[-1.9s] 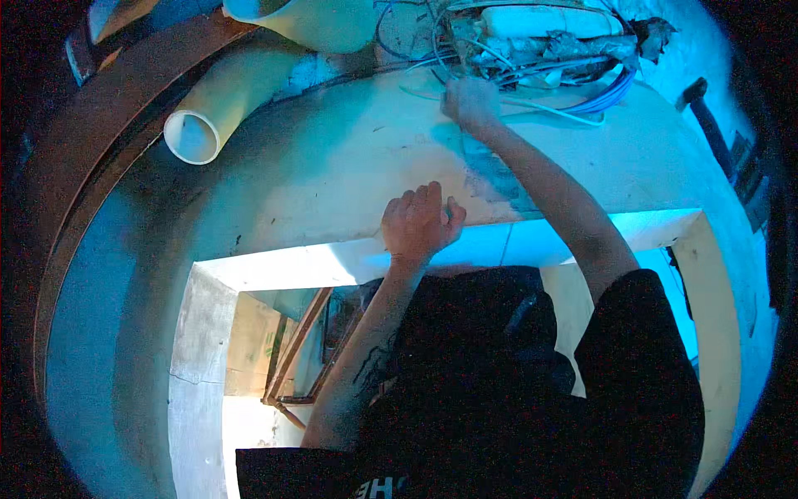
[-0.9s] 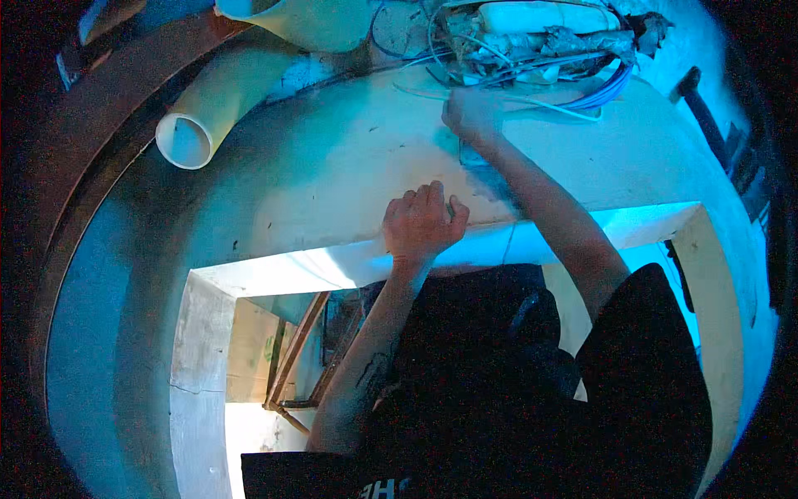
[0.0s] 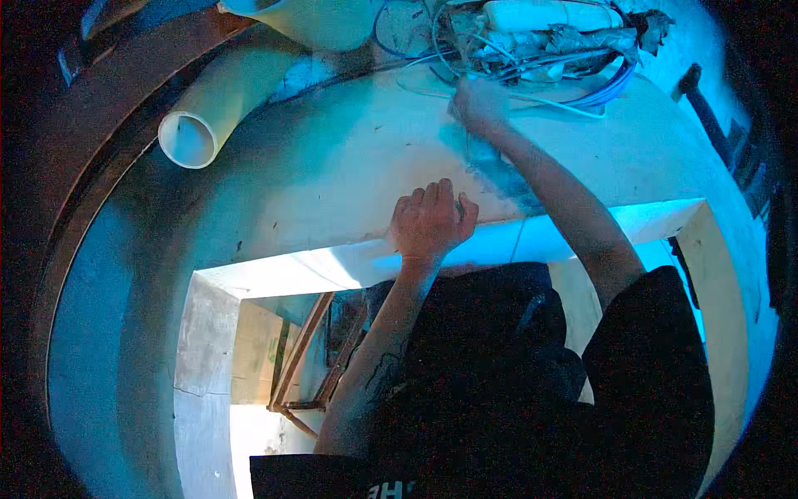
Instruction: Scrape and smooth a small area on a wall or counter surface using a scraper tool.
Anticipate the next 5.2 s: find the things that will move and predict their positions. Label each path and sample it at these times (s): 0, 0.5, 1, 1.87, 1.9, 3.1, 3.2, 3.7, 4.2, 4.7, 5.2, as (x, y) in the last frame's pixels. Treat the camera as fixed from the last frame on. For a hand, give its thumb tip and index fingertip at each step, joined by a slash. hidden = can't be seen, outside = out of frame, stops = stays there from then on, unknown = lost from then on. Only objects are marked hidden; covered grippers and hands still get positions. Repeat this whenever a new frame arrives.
rectangular metal scraper: (481, 148) (473, 165) (473, 164) (493, 134) (497, 134) (616, 164) (615, 177) (563, 195) (551, 199) (552, 212) (547, 138)
thin flat pale blade: hidden hidden hidden hidden hidden hidden (385, 219) (377, 219) (378, 187) (379, 148) (382, 103)
left hand: (458, 196)/(445, 196) (457, 195)/(443, 196) (457, 194)/(442, 193) (456, 193)/(444, 190) (458, 194)/(445, 190) (456, 179)/(438, 177) (451, 177)/(434, 175) (453, 170)/(432, 168) (433, 122)/(416, 125) (479, 6)/(465, 32) (496, 28)/(454, 44)
right hand: (460, 94)/(470, 94) (454, 101)/(467, 98) (460, 99)/(466, 99) (481, 85)/(489, 90) (482, 86)/(489, 91) (629, 125)/(620, 145) (627, 141)/(619, 159) (608, 158)/(599, 164) (600, 157)/(588, 152) (597, 159)/(591, 171) (540, 65)/(552, 80)

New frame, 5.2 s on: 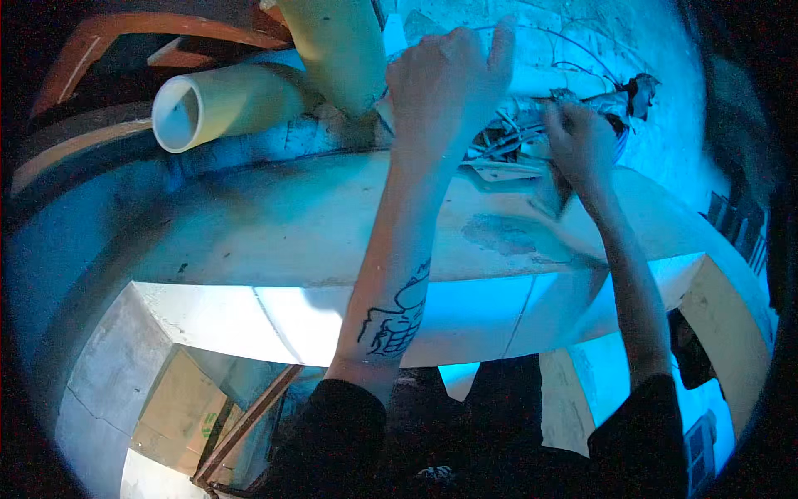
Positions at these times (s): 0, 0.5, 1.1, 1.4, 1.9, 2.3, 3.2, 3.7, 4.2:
rectangular metal scraper: (552, 193) (487, 211) (486, 204) (489, 202) (489, 183) (481, 197) (473, 208) (469, 207) (482, 177)
thin flat pale blade: (384, 114) (377, 128) (372, 130) (377, 128) hidden hidden hidden hidden hidden
left hand: (509, 34)/(466, 67) (484, 72)/(454, 87) (483, 80)/(449, 92) (483, 77)/(445, 81) (480, 78)/(443, 92) (472, 77)/(443, 88) (470, 83)/(441, 94) (468, 83)/(442, 97) (468, 79)/(435, 87)
right hand: (545, 109)/(556, 131) (474, 144)/(486, 146) (470, 154)/(485, 159) (471, 144)/(483, 149) (479, 133)/(489, 139) (471, 136)/(479, 140) (473, 134)/(476, 134) (469, 142)/(476, 145) (471, 134)/(476, 137)

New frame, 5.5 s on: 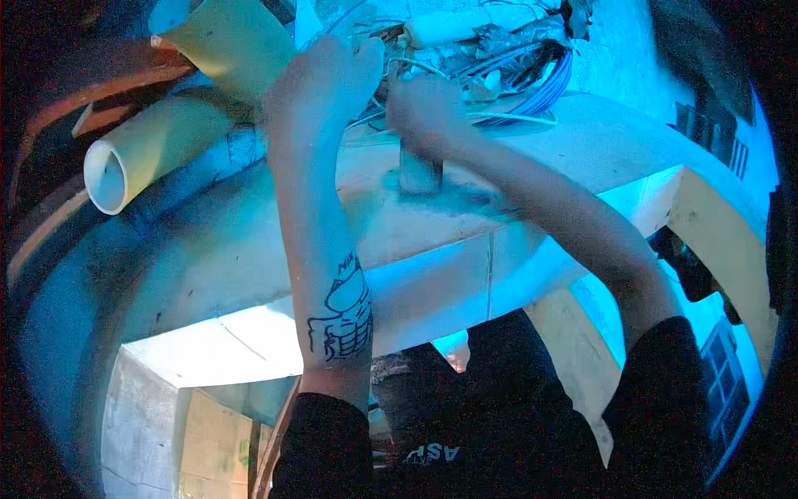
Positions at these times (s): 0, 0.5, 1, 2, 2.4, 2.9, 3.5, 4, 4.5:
rectangular metal scraper: (420, 172) (424, 149) (417, 174) (406, 205) (424, 152) (416, 185) (424, 196) (440, 186) (429, 168)
left hand: (369, 49)/(347, 68) (366, 48)/(342, 64) (370, 48)/(344, 67) (367, 46)/(346, 64) (364, 42)/(343, 58) (374, 45)/(342, 64) (374, 47)/(350, 70) (370, 44)/(350, 60) (369, 33)/(345, 73)
right hand: (403, 106)/(411, 108) (399, 109)/(406, 113) (393, 116)/(402, 119) (386, 125)/(395, 124) (400, 106)/(405, 108) (388, 136)/(392, 135) (402, 113)/(412, 116) (407, 108)/(423, 111) (407, 93)/(422, 100)

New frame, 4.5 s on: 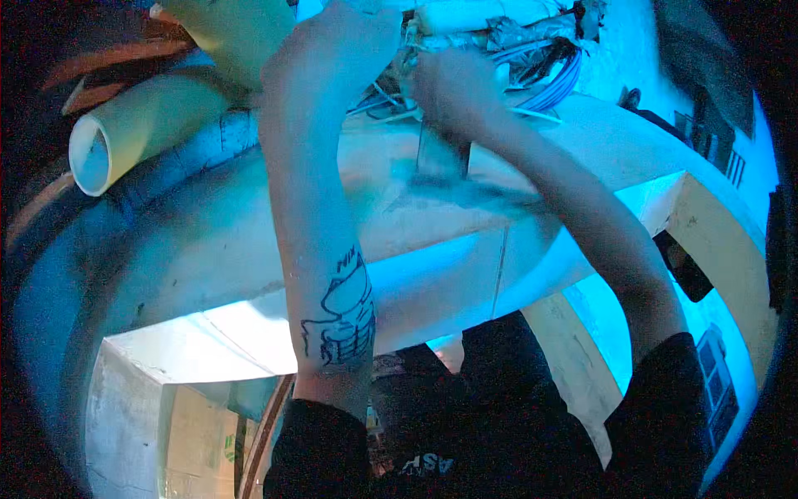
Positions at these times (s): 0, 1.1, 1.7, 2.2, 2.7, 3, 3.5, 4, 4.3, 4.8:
rectangular metal scraper: (443, 155) (436, 113) (578, 244) (510, 235) (532, 267) stops
left hand: (394, 11)/(363, 49) outside/(355, 18) (300, 211)/(297, 166) outside outside outside outside (343, 422)/(342, 408) (339, 427)/(337, 417) (336, 387)/(328, 379)
right hand: (423, 77)/(439, 86) (428, 51)/(445, 45) (589, 193)/(571, 197) (535, 216)/(544, 201) outside outside/(660, 490) (658, 417)/(662, 401) unknown

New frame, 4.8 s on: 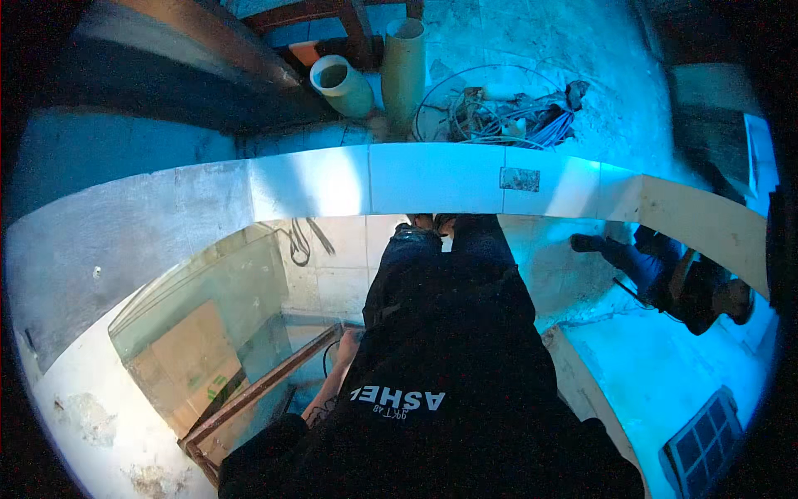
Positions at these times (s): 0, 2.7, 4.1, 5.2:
rectangular metal scraper: (520, 178) (517, 177) (474, 144) (476, 131)
left hand: (363, 335)/(359, 327) (443, 137)/(428, 128) (445, 151)/(433, 142) (445, 149)/(434, 143)

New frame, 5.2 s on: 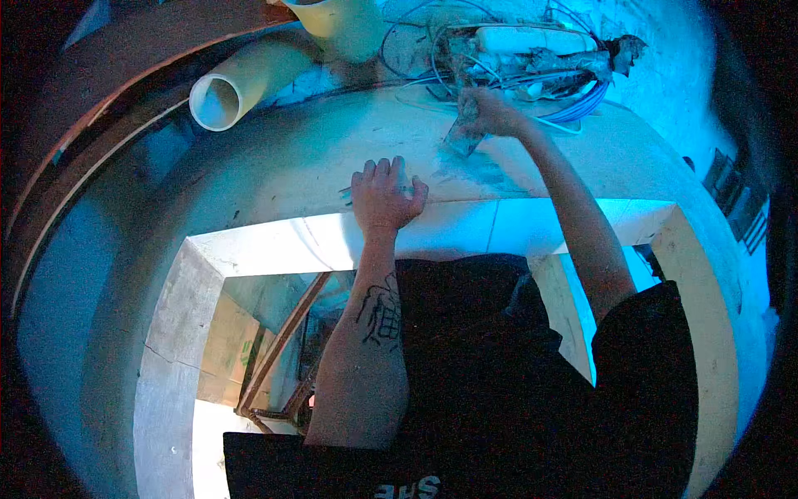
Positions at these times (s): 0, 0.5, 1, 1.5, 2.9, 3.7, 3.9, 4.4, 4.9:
left hand: (413, 181)/(397, 166) (413, 183)/(397, 173) (408, 189)/(396, 179) (409, 186)/(402, 177) stops
right hand: (460, 136)/(462, 115) (442, 123)/(456, 112) (431, 93)/(441, 103) (435, 97)/(444, 103) (446, 98)/(452, 105) (441, 92)/(448, 101) (441, 90)/(448, 100) (442, 98)/(446, 104) (437, 121)/(444, 124)

